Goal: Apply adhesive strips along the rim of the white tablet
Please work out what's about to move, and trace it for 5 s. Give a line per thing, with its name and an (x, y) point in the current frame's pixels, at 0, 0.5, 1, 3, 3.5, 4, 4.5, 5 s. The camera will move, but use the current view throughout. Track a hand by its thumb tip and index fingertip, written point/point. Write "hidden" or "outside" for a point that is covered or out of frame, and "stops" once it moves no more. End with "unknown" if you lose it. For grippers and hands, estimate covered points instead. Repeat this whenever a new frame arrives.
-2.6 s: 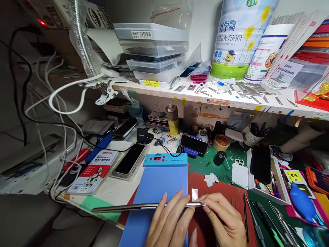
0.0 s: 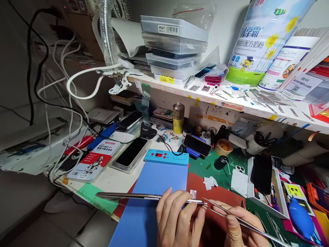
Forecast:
metal tweezers: hidden hidden (237, 207) hidden hidden (248, 229) (222, 198) (235, 203)
thin metal pry blade: (193, 194) (193, 194) (192, 194) (191, 194) (191, 194) (193, 194) (196, 193) (202, 195)

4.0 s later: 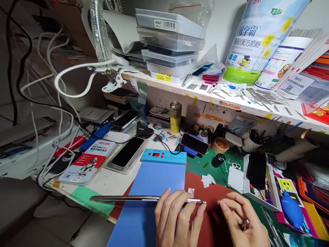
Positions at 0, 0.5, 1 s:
metal tweezers: (245, 224) (219, 195) (232, 200)
thin metal pry blade: (191, 193) (195, 192) (200, 193)
right hand: (220, 204)/(224, 199) (226, 206)/(219, 197) (207, 204)/(203, 199)

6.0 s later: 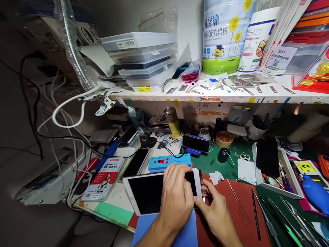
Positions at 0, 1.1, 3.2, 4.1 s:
white tablet: (162, 192) (171, 199) hidden (169, 198)
small black bottle: (223, 155) hidden (232, 162) (219, 151)
left hand: (181, 179)/(192, 174) (205, 175)/(200, 173) unknown

